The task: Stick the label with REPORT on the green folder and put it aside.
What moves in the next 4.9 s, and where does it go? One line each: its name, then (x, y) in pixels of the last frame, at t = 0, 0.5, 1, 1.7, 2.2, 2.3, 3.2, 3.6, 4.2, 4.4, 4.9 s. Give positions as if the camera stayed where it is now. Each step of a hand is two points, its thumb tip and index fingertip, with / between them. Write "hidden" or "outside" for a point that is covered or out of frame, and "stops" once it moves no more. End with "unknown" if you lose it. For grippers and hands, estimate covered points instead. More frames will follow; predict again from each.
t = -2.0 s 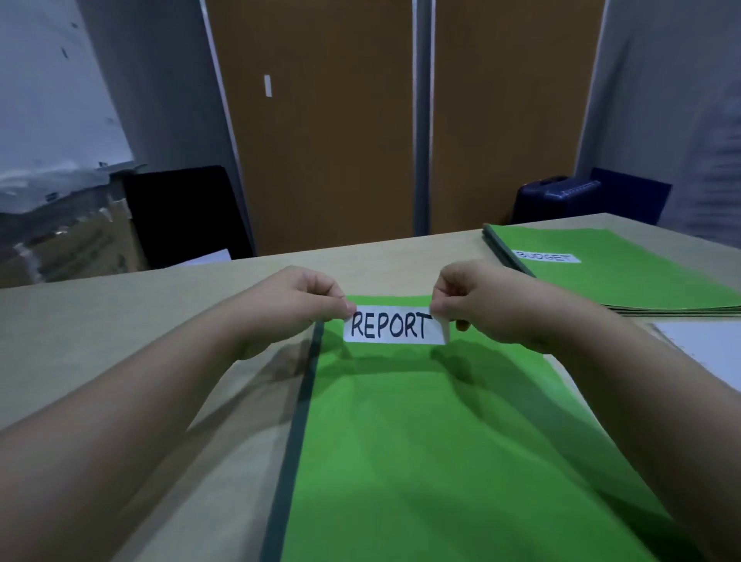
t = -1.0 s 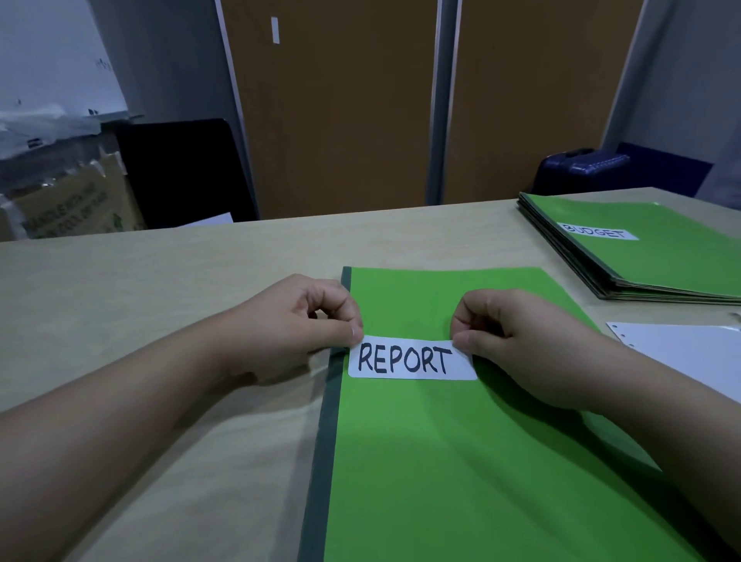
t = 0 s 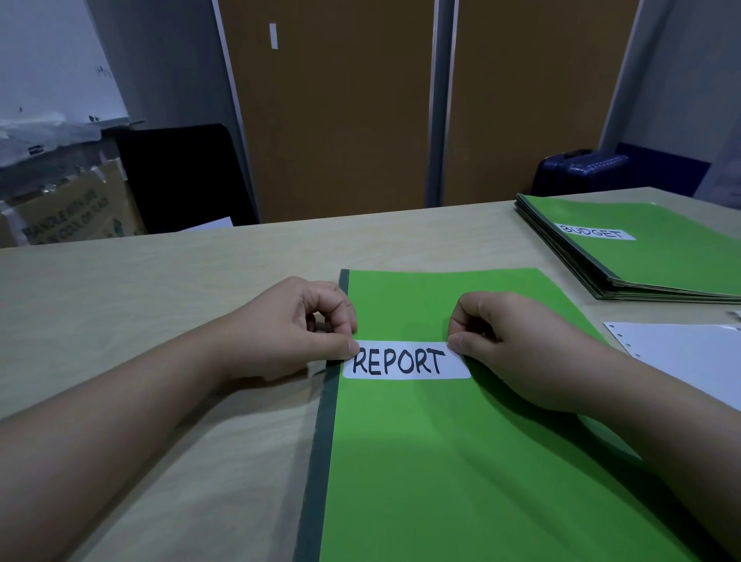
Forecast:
white REPORT label: (406, 360) (406, 361) (405, 362) (407, 362) (409, 361) (410, 362) (402, 359) (403, 360) (387, 355) (361, 326) (401, 206)
green folder (REPORT): (471, 394) (471, 394) (471, 394) (471, 394) (471, 394) (471, 394) (471, 394) (471, 394) (465, 397) (444, 372) (471, 236)
left hand: (363, 355)/(342, 351) (361, 353)/(344, 354) (362, 354)/(346, 354) (352, 353)/(393, 367) (384, 409)/(421, 366) (393, 412)/(428, 369) (345, 361)/(370, 360) (354, 349)/(349, 362) (375, 360)/(326, 323) (341, 324)/(335, 312) (382, 198)/(367, 209)
right hand: (444, 331)/(452, 345) (447, 331)/(453, 348) (445, 332)/(452, 349) (443, 332)/(447, 334) (439, 393)/(419, 380) (438, 399)/(413, 379) (481, 376)/(470, 379) (469, 366)/(450, 363) (555, 302)/(538, 312) (557, 303)/(545, 310) (626, 257)/(640, 218)

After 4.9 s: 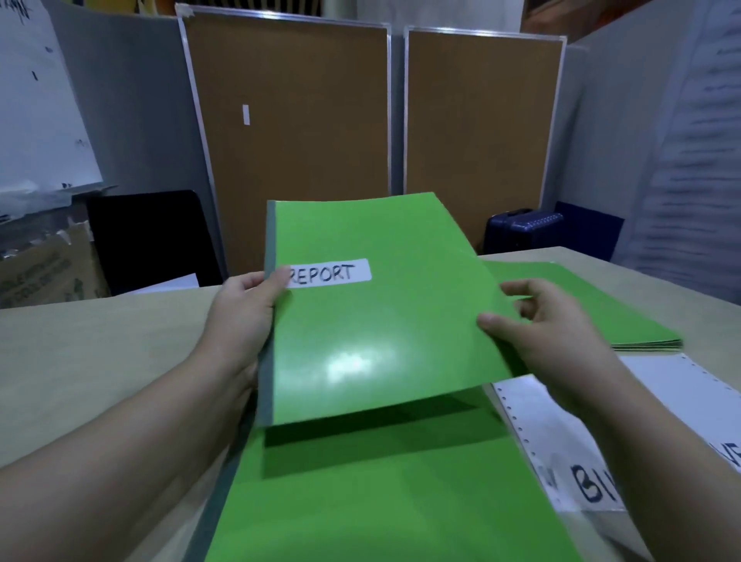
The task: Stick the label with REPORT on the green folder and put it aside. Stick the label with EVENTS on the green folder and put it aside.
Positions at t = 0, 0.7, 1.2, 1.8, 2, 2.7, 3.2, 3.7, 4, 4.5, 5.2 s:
white REPORT label: (325, 273) (494, 273) (500, 290) stops
green folder (REPORT): (380, 299) (548, 283) (546, 301) stops
white EVENTS label: hidden (732, 466) (732, 466) (732, 466) (732, 466) (701, 441) (680, 390) (421, 371) (332, 393) (334, 411) (328, 413)
left hand: (292, 273)/(287, 280) (479, 294)/(469, 279) (527, 336)/(496, 305) (522, 319)/(504, 295) (632, 359)/(623, 357) (658, 408)/(656, 407) (651, 369)/(636, 377) (374, 358)/(371, 363) (280, 388)/(275, 390) (278, 399)/(271, 408) (273, 403)/(259, 406)
right hand: (477, 318)/(494, 286) (644, 296)/(664, 279) (653, 324)/(652, 327) (675, 313)/(658, 315) (700, 330)/(681, 339) (739, 447)/(730, 433) (722, 376)/(732, 383) (452, 357)/(465, 363) (356, 374)/(360, 377) (349, 393)/(356, 398) (342, 396)/(351, 400)

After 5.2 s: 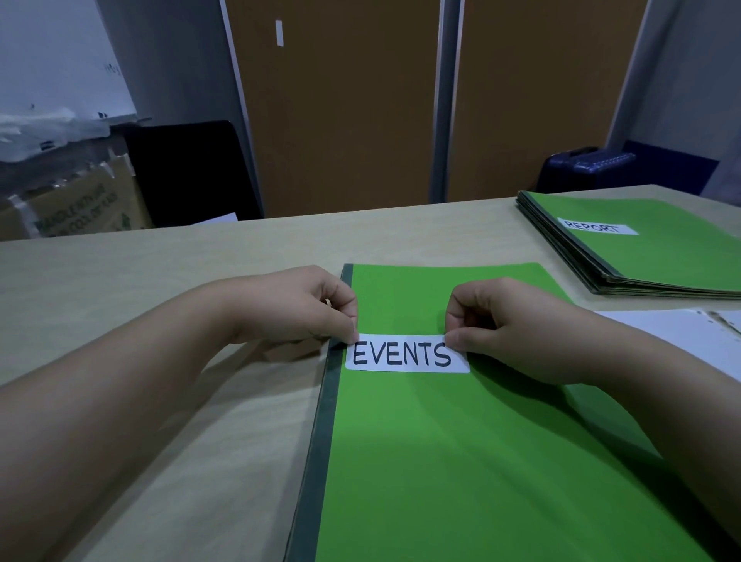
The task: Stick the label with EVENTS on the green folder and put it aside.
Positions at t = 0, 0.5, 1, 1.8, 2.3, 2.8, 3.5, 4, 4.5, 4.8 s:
left hand: (362, 338)/(344, 341) (363, 338)/(350, 342) (361, 337)/(348, 340) (365, 335)/(352, 339) (358, 332)/(344, 338) (353, 336)/(340, 338) (360, 341)/(427, 347) (389, 365)/(418, 363) (378, 357)/(390, 357) (358, 377)/(367, 369)
right hand: (438, 334)/(450, 340) (437, 337)/(448, 343) (436, 338)/(449, 343) (436, 338)/(449, 343) (436, 338)/(447, 343) (437, 338)/(450, 342) (433, 341)/(432, 342) (428, 361)/(419, 359) (441, 355)/(433, 355) (481, 370)/(448, 363)

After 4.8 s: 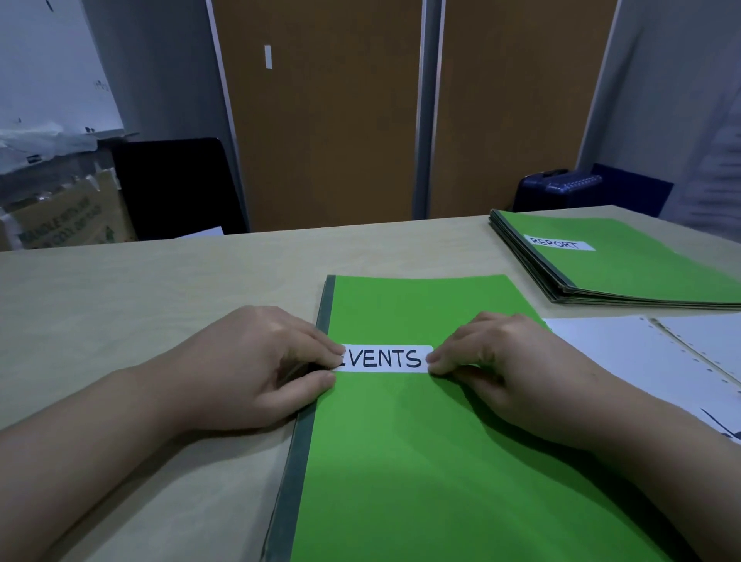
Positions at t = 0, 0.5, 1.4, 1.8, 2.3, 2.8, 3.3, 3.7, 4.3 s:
white EVENTS label: (382, 358) (379, 357) (377, 359) (376, 355) (340, 291) (449, 210) (557, 214) (555, 243) (560, 243)
green folder (EVENTS): (440, 386) (440, 386) (440, 386) (437, 387) (402, 333) (510, 233) (617, 228) (604, 254) (609, 254)
left hand: (336, 375)/(346, 369) (349, 388)/(344, 349) (347, 388)/(341, 334) (362, 375)/(314, 310) (303, 291)/(305, 286) (422, 243)/(409, 228) (551, 262)/(549, 228) (585, 254)/(550, 250) (595, 298)/(563, 270)
right hand: (448, 370)/(419, 363) (478, 350)/(430, 352) (484, 356)/(431, 372) (495, 324)/(459, 331) (508, 289)/(506, 261) (589, 264)/(625, 221) (711, 241)/(714, 245) (670, 282)/(699, 275) (678, 308)/(705, 278)

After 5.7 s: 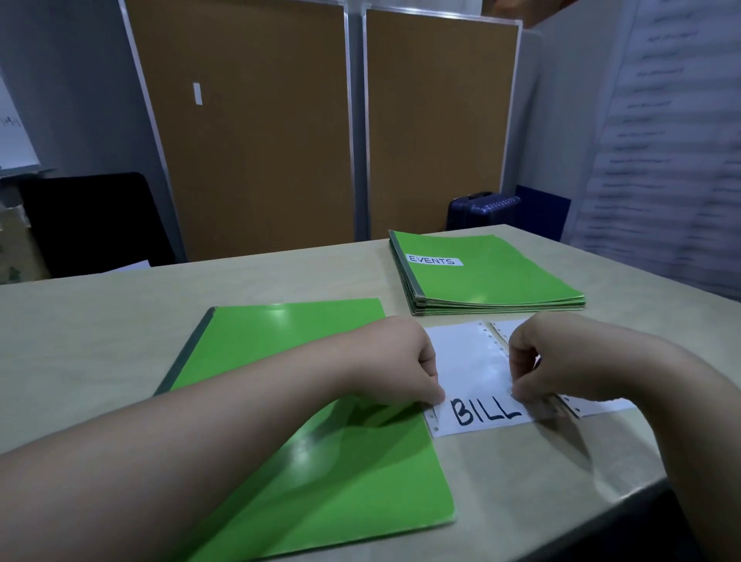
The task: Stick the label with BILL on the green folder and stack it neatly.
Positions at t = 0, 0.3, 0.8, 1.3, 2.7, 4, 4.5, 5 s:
white BILL label: (485, 409) (483, 391) (354, 350) (239, 366) (235, 381) stops
left hand: (440, 392)/(420, 396) (439, 382)/(426, 386) (307, 332)/(299, 342) (193, 359)/(182, 360) (191, 371)/(184, 374) (196, 374)/(180, 375) (195, 376)/(181, 376) (189, 376)/(185, 371)
right hand: (516, 394)/(520, 390) (523, 369)/(528, 374) (390, 332)/(396, 334) (272, 345)/(274, 346) (265, 357)/(271, 364) (265, 358)/(269, 366) (267, 362)/(269, 369) (276, 356)/(276, 362)

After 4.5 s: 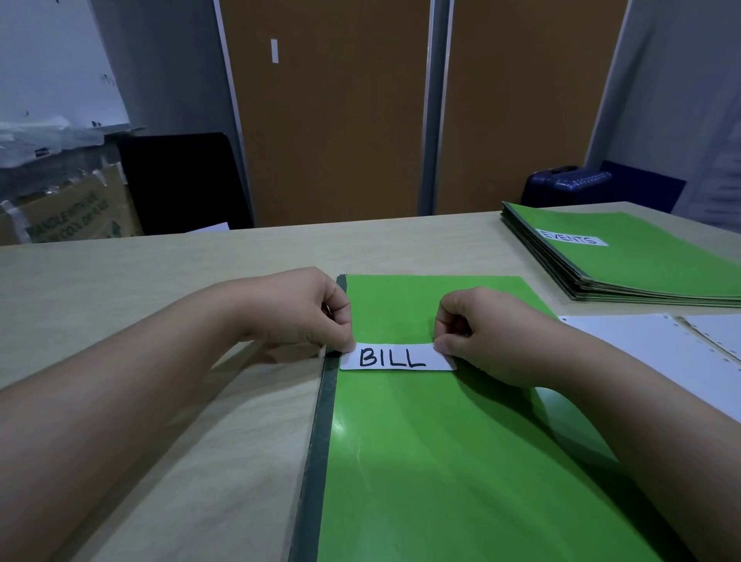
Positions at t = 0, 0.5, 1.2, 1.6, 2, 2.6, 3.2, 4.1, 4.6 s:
white BILL label: (396, 357) (397, 358) (404, 359) (398, 359) (401, 359) (395, 359) (399, 358) (393, 333) (466, 214)
green folder (BILL): (454, 386) (454, 386) (454, 386) (454, 386) (454, 386) (454, 386) (454, 386) (448, 370) (523, 250)
left hand: (357, 348)/(340, 346) (349, 347)/(345, 341) (366, 377)/(392, 362) (352, 379)/(371, 353) (368, 377)/(386, 350) (370, 377)/(368, 362) (388, 372)/(397, 331) (366, 360)/(376, 323) (424, 231)/(447, 232)
right hand: (433, 340)/(440, 348) (441, 334)/(444, 340) (442, 363)/(433, 367) (447, 384)/(430, 385) (444, 354)/(439, 353) (444, 366)/(433, 367) (444, 356)/(436, 348) (533, 314)/(550, 319) (616, 247)/(643, 219)

